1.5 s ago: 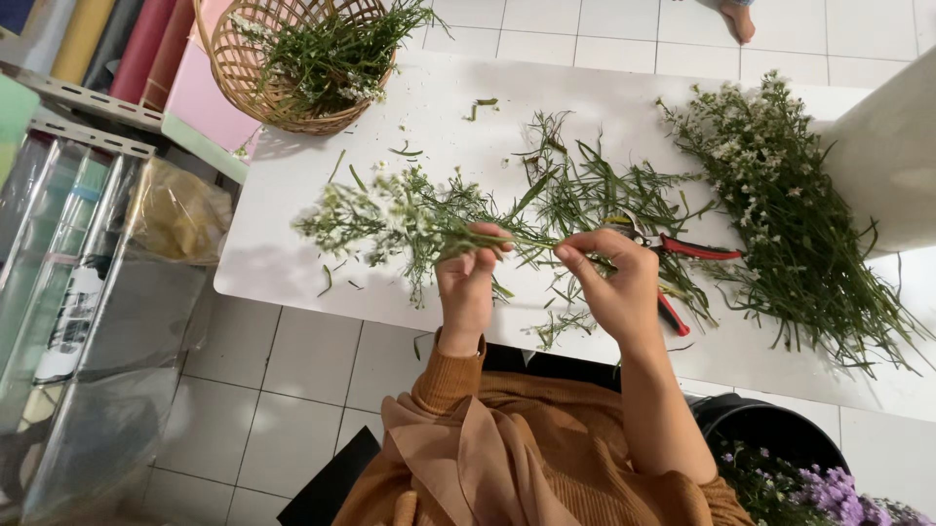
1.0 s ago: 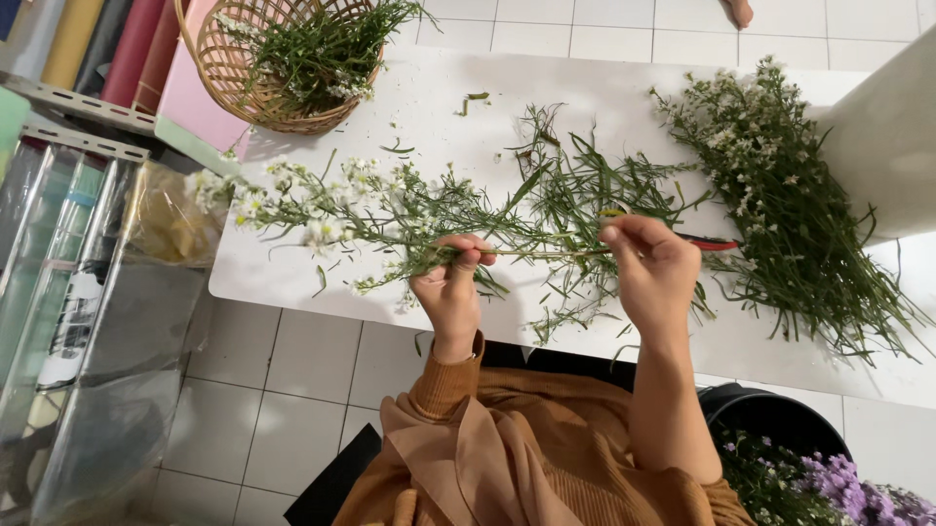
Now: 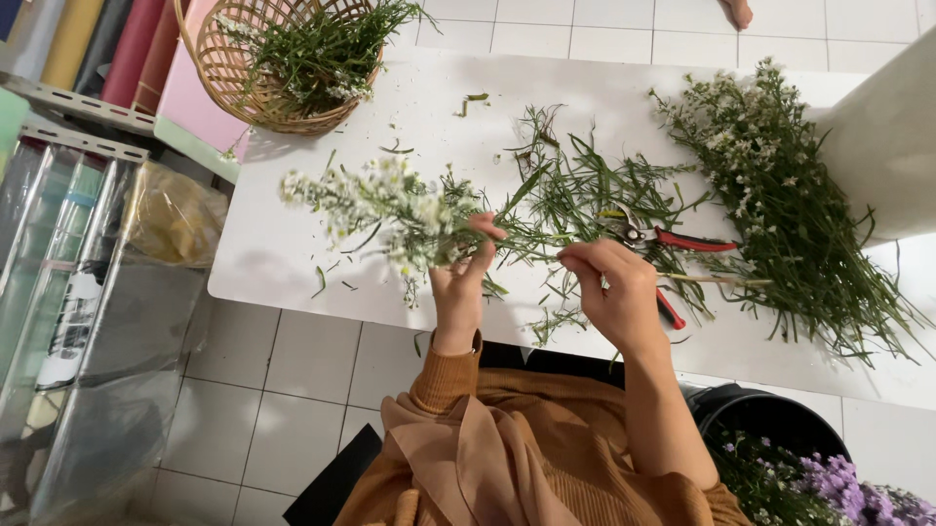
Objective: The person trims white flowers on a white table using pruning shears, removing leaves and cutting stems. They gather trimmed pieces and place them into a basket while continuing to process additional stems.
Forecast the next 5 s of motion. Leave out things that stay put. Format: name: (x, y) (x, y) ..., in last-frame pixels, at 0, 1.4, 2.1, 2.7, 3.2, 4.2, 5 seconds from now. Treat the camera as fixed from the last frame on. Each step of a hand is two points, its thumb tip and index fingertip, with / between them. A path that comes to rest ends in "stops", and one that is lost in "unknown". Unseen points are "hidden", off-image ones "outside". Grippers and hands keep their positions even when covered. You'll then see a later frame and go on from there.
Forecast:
long white daisy stem: (431, 224) (478, 172) (477, 176) (491, 163) (486, 160) (281, 283) (317, 276)
red-handled pruning shears: (655, 245) (655, 245) (655, 245) (655, 245) (655, 245) (647, 251) (631, 263)
left hand: (492, 241)/(495, 234) (515, 233)/(515, 234) (503, 234)/(497, 223) (496, 202)/(506, 194) (508, 223)/(512, 206) (333, 260)/(343, 257) (376, 260)/(384, 256)
right hand: (562, 253)/(557, 254) (549, 260)/(545, 254) (546, 282)/(540, 278) (549, 284)/(542, 279) (549, 274)/(545, 269) (644, 313)/(680, 231) (644, 306)/(628, 284)

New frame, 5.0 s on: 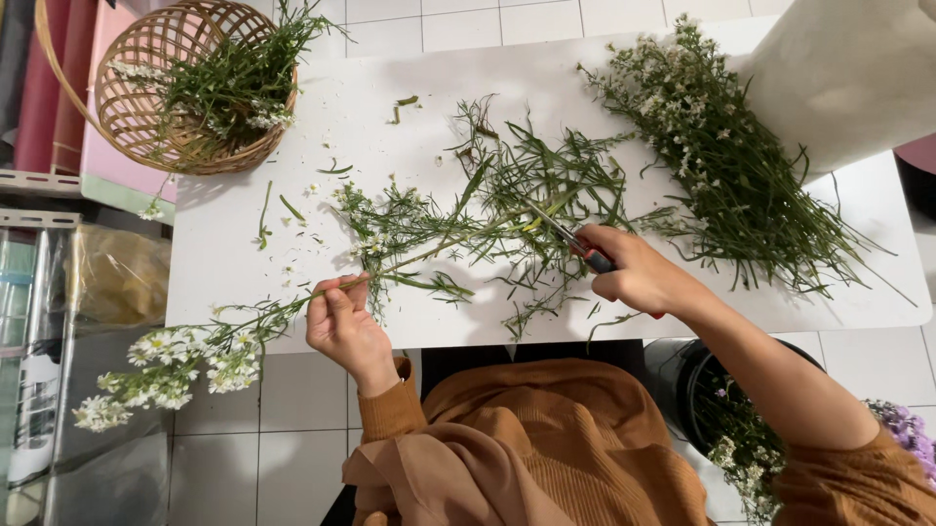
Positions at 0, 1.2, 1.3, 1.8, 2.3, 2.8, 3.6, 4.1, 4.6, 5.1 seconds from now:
long white daisy stem: (271, 319) (325, 292) (329, 291) outside outside outside hidden hidden hidden hidden
red-handled pruning shears: (582, 245) (595, 233) (595, 233) (595, 233) (595, 233) (595, 233) (602, 228) (449, 100) (362, 146) (360, 151)
left hand: (330, 289)/(338, 283) (445, 260)/(459, 257) (454, 261)/(470, 256) (496, 272)/(491, 250) (470, 274)/(470, 268) (473, 275)/(475, 267) (470, 278)/(469, 274) (413, 278)/(404, 265) (415, 277)/(415, 270) (426, 277)/(425, 268)
right hand: (604, 284)/(586, 264) (495, 276)/(483, 263) (495, 273)/(482, 260) (641, 185)/(622, 182) outside outside (627, 268)/(631, 253) (488, 137)/(480, 122) (398, 165)/(390, 156) (459, 237)/(454, 225)

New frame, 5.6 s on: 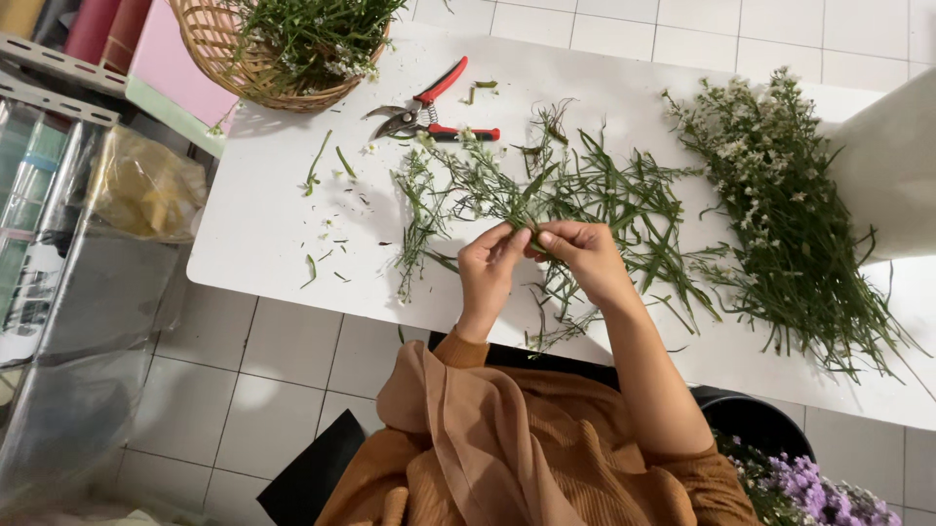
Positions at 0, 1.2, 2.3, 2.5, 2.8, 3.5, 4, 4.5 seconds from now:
pile of green leaf trimmings: (614, 205) (614, 205) (614, 205) (556, 225) (544, 234) (547, 237) (565, 254) (568, 226)
left hand: (528, 230)/(529, 221) (371, 259)/(354, 235) (375, 177)/(336, 150) (392, 174)/(361, 153) (486, 216)/(472, 184) (504, 282)/(464, 181) (568, 238)/(557, 182) (509, 360)/(525, 235)
right hand: (538, 234)/(530, 226) (852, 256)/(896, 236) (661, 136)/(656, 105) (586, 140)/(582, 115) (577, 162)/(573, 136) (596, 374)/(609, 250) (541, 295)/(559, 193) (583, 254)/(588, 164)

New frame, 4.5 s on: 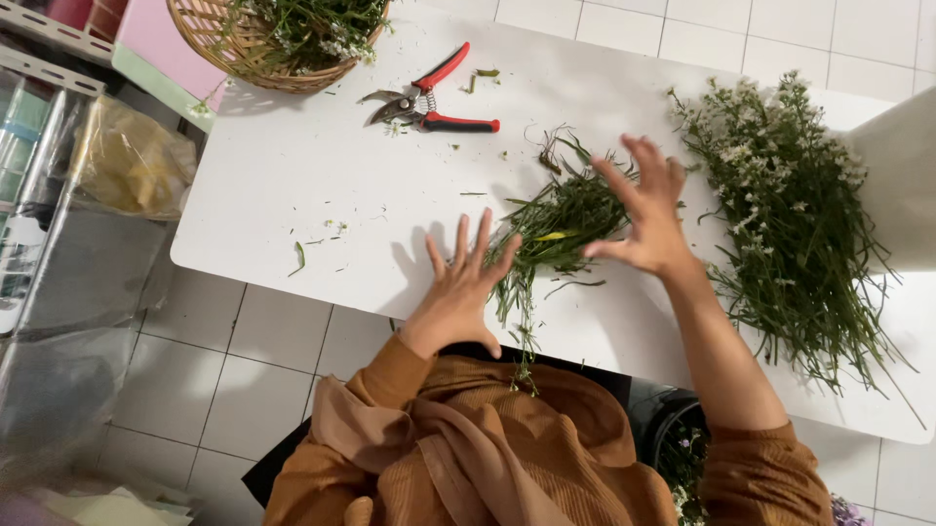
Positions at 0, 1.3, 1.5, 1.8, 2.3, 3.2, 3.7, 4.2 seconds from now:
pile of green leaf trimmings: (563, 222) (539, 242) (538, 241) (520, 118) outside (276, 33) stops
handful of green leaf scraps: hidden hidden hidden (472, 278) (472, 278) (472, 278) (521, 255) (537, 254)
left hand: (498, 355)/(519, 229) (536, 285)/(495, 187) (470, 261)/(427, 197) (425, 239)/(402, 200) (426, 230)/(409, 203) (486, 285)/(457, 207) (544, 287)/(540, 168) (550, 233)/(532, 246)
right hand: (577, 251)/(587, 159) (554, 267)/(545, 222) (566, 244)/(556, 217) (529, 140)/(537, 130) (293, 2)/outside (538, 223)/(536, 181) (642, 296)/(656, 259) (649, 294)/(658, 261)

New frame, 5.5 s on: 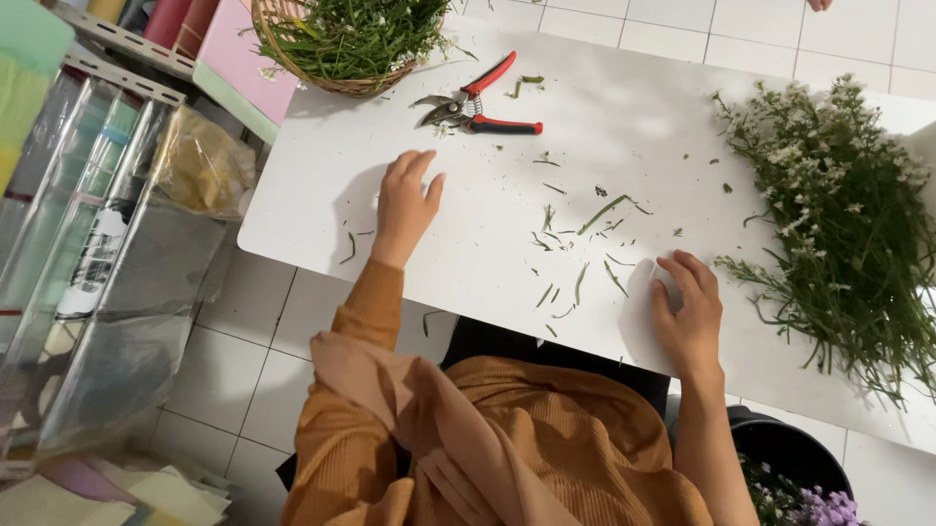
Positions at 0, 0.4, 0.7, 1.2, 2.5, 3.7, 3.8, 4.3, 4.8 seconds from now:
bunch of white flower sprigs: (834, 226) (834, 226) (834, 226) (834, 226) (834, 226) (808, 211) (754, 201) (639, 213) (635, 222)
left hand: (441, 176)/(434, 155) (465, 147)/(472, 139) (539, 261)/(556, 233) (607, 277)/(591, 205) (359, 76)/(360, 56) (616, 261)/(614, 229) (609, 267)/(603, 235) (579, 261)/(565, 235) (599, 249)/(619, 226)
right hand: (659, 285)/(661, 261) (661, 285)/(662, 263) (662, 285)/(662, 261) (664, 287)/(664, 263) (663, 283)/(659, 262) (792, 271)/(843, 233) (749, 276)/(798, 233) (663, 266)/(703, 207) (678, 232)/(678, 220)

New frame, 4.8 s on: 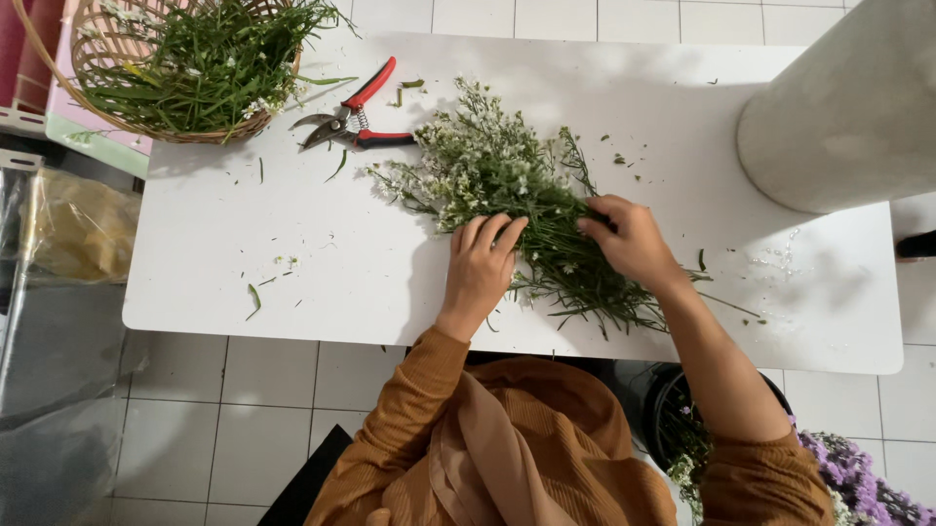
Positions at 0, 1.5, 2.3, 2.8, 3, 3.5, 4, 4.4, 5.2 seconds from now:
bunch of white flower sprigs: (538, 216) (544, 209) (546, 204) (558, 203) stops
slender white flower sprig: hidden (427, 209) (445, 234) (377, 221) (389, 218) (397, 205) (316, 225) (324, 226) (398, 211)
left hand: (512, 247)/(525, 222) (489, 236)/(474, 249) (472, 247)/(460, 231) (406, 220)/(394, 211) (418, 225)/(379, 212) (459, 221)/(452, 214) (366, 216)/(367, 211) (344, 222)/(362, 221) (417, 217)/(437, 214)
right hand: (581, 218)/(580, 205) (586, 219)/(595, 187) (577, 252)/(574, 234) (545, 239)/(544, 204) (466, 237)/(464, 220) (464, 229)/(463, 225) (474, 253)/(480, 221) (507, 224)/(505, 225) (468, 239)/(473, 230)

